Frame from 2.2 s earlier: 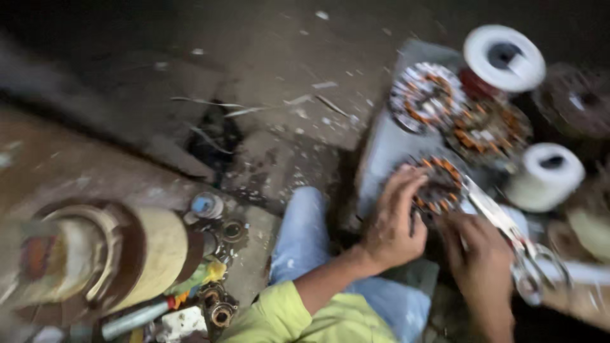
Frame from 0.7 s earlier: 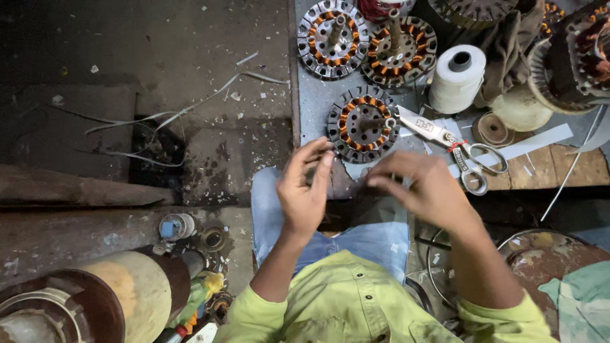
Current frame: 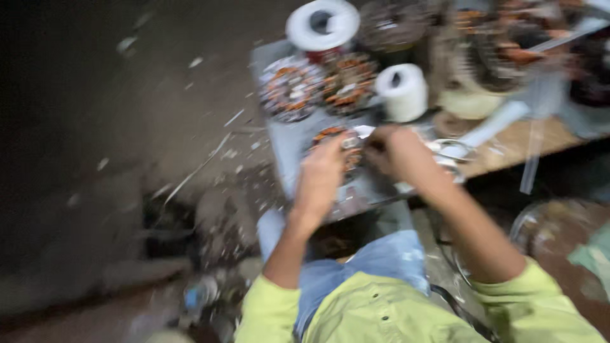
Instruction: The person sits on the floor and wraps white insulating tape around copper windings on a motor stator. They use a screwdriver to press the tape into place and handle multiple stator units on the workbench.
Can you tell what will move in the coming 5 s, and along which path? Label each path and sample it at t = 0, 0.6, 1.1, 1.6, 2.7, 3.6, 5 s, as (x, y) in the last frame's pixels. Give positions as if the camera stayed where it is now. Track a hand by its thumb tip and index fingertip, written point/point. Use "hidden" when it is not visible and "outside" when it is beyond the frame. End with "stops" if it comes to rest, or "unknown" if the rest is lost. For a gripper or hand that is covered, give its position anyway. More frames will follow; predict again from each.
copper-wound stator with white insulation: (335, 152) (360, 153) (360, 164) (364, 158) (318, 154) (319, 189) (332, 156)
left hand: (346, 152)/(345, 129) (339, 151)/(334, 139) (334, 153)/(326, 143) (337, 151)/(328, 141) (319, 158)/(313, 144) (299, 171)/(309, 168) (296, 175)/(291, 161)
right hand: (366, 151)/(366, 143) (348, 167)/(349, 159) (345, 169)/(346, 158) (348, 166)/(350, 155) (380, 195)/(378, 185) (306, 215)/(338, 148) (323, 190)/(350, 140)

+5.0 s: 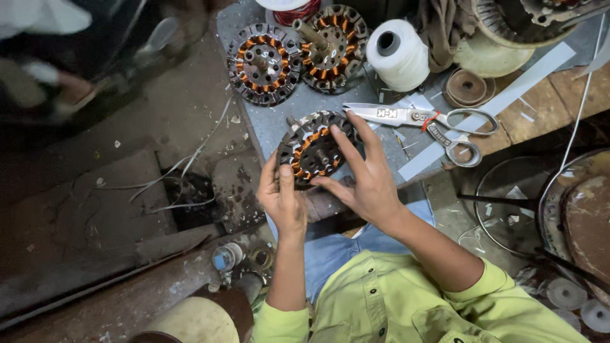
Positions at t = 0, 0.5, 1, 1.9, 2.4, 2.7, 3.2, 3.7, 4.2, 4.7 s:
copper-wound stator with white insulation: (316, 149) (315, 152) (322, 152) (310, 156) (309, 150) outside outside outside stops
dark copper-wound stator with brass-colored shaft: (330, 48) (330, 48) (330, 48) (330, 48) (330, 48) (330, 48) (330, 48) (330, 48) (337, 52) (311, 71)
left hand: (287, 167)/(282, 150) (285, 172)/(279, 154) (293, 172)/(287, 156) (257, 166)/(264, 147) (268, 130)/(282, 125) outside outside (310, 39)/(288, 22) (305, 37)/(314, 34) (271, 51)/(286, 49)
right hand: (315, 184)/(334, 127) (317, 182)/(328, 141) (315, 180)/(320, 143) (301, 195)/(310, 129) (309, 187)/(355, 140) (313, 176)/(328, 137) (315, 176)/(324, 142) (317, 178)/(322, 152) (319, 179)/(323, 155) (318, 190)/(327, 166)

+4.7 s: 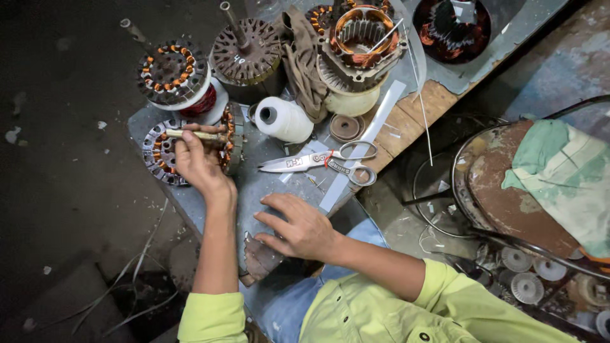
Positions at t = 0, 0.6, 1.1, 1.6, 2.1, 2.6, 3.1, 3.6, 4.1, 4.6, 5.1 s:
dark copper-wound stator with brass-colored shaft: (229, 139) (238, 135) (253, 196) (261, 226) (258, 226) (263, 220) (245, 207) stops
large steel scissors: (322, 159) (322, 159) (322, 159) (322, 159) (322, 159) (322, 159) (314, 157) (365, 178) (418, 190) (439, 124) (399, 245)
long white insulation strip: (365, 143) (365, 143) (365, 143) (365, 143) (365, 143) (365, 143) (365, 143) (365, 143) (362, 169) (375, 150) (347, 148)
left hand: (186, 133)/(199, 128) (198, 130)/(213, 123) (209, 180)/(227, 176) (209, 221)/(215, 198) (271, 237)/(253, 218) (265, 219)/(250, 206) (320, 234)/(313, 213) (320, 225)/(315, 213) (347, 225)/(322, 207) (310, 233)/(310, 223) (303, 215)/(297, 200)
right hand: (261, 238)/(260, 213) (262, 227)/(260, 208) (284, 212)/(285, 206) (277, 210)/(279, 206) (277, 218)/(274, 219) (291, 203)/(274, 204) (361, 178)/(327, 153) (398, 207)/(374, 170) (382, 190)/(397, 176) (402, 119)/(410, 119) (400, 276)/(393, 224)

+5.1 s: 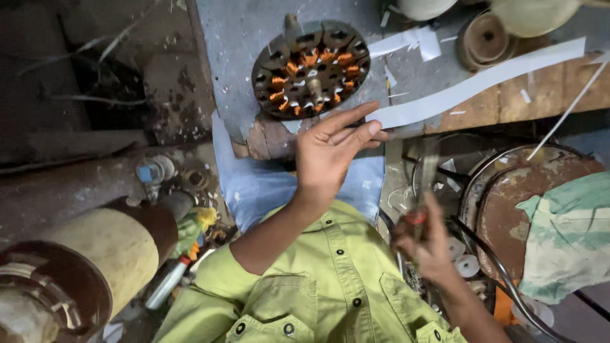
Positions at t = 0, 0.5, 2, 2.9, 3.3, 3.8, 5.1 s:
dark copper-wound stator with brass-colored shaft: (311, 70) (311, 70) (341, 105) (350, 129) (349, 125) (353, 121) (349, 140)
large steel scissors: (417, 212) (384, 199) (457, 63) stops
long white insulation strip: (477, 84) (459, 88) (481, 88) stops
small white insulation piece: hidden hidden (395, 129) (371, 141) (367, 137) (367, 131) (359, 149)
left hand: (372, 131)/(373, 106) (365, 135)/(357, 104) (344, 124)/(337, 85) (354, 149)/(351, 115) (352, 142)/(351, 110) (353, 145)/(352, 107) (355, 177)/(353, 137)
right hand: (402, 239)/(428, 190) (374, 238)/(376, 185) (406, 133)/(415, 124) (388, 147)/(380, 137) (367, 147)/(362, 136) (381, 153)/(357, 129) (365, 156)/(375, 127)

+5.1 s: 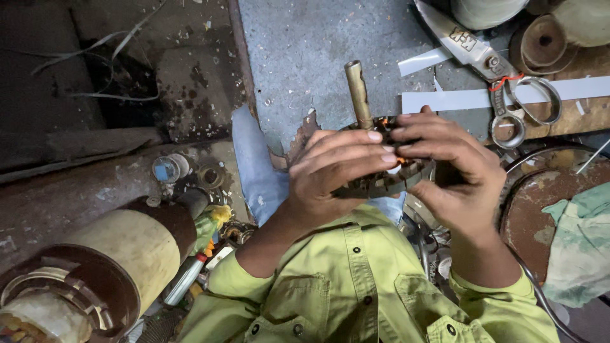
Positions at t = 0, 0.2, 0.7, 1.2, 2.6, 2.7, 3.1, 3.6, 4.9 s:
dark copper-wound stator with brass-colored shaft: (383, 158) (385, 147) (387, 89) (371, 106) (394, 150) (386, 153) (394, 151) (393, 146) (388, 149)
black-handled screwdriver: hidden hidden hidden hidden hidden hidden (559, 121) (550, 149) hidden
left hand: (387, 197)/(389, 158) (392, 184)/(393, 137) (391, 120)/(376, 74) (378, 110)/(365, 67) (398, 167)/(392, 135) (397, 169)/(391, 135) (403, 167)/(398, 135) (402, 165)/(397, 132) (378, 176)/(396, 147)
right hand: (399, 177)/(413, 147) (398, 159)/(427, 147) (406, 99)/(407, 86) (395, 95)/(395, 78) (504, 48)/(524, 44) (499, 40)/(523, 41) (539, 113)/(581, 87) (536, 174)/(529, 155) (423, 194)/(423, 173)

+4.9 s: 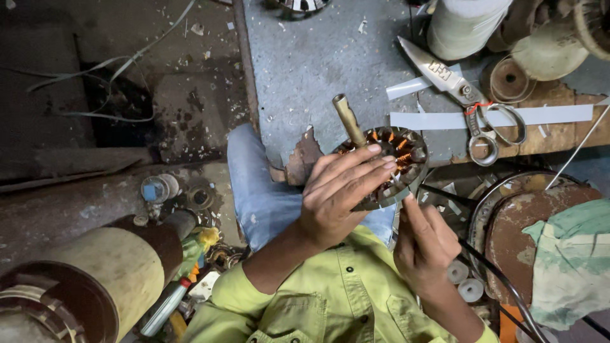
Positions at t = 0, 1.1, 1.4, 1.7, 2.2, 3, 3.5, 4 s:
dark copper-wound stator with brass-colored shaft: (379, 169) (378, 172) (378, 171) (379, 170) (378, 170) (368, 147) (373, 151) (371, 145)
black-handled screwdriver: hidden hidden hidden hidden hidden (469, 244) (505, 161) (481, 173)
left hand: (371, 193)/(388, 166) (368, 195)/(385, 166) (369, 194)/(385, 166) (367, 191)/(385, 168) (371, 193)/(385, 170) (368, 163)/(346, 110) (379, 173)/(380, 128) (379, 161)/(376, 130)
right hand: (408, 211)/(409, 191) (413, 213)/(410, 194) (412, 215)/(409, 195) (409, 214)/(405, 196) (410, 217)/(408, 195) (449, 232)/(454, 205) (462, 152)/(496, 150) (430, 152)/(472, 155)

